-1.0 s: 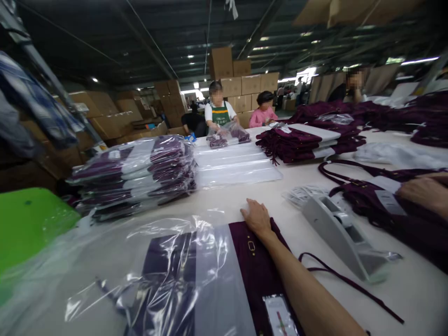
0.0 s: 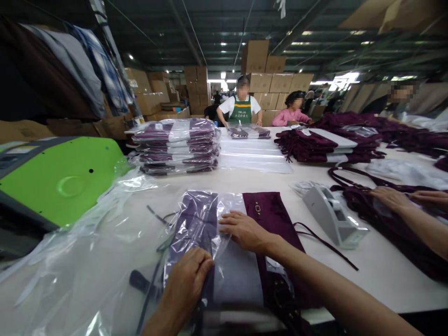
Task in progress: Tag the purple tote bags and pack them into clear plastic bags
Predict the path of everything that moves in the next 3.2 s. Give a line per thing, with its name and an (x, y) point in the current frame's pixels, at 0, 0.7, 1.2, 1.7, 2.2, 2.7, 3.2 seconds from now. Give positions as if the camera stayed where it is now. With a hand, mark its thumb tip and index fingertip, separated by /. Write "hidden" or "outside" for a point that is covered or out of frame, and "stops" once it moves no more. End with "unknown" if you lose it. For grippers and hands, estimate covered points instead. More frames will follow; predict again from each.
clear plastic bag: (147, 266) (241, 242) (267, 251) (270, 207) (250, 202) (246, 204) (248, 205)
left hand: (209, 258)/(208, 269) (130, 289)/(123, 269) (182, 238)/(182, 243) (209, 151)/(203, 145) (260, 266)/(258, 245) (248, 249)/(246, 256) (252, 245)/(252, 251)
right hand: (229, 236)/(218, 231) (339, 182)/(341, 195) unknown

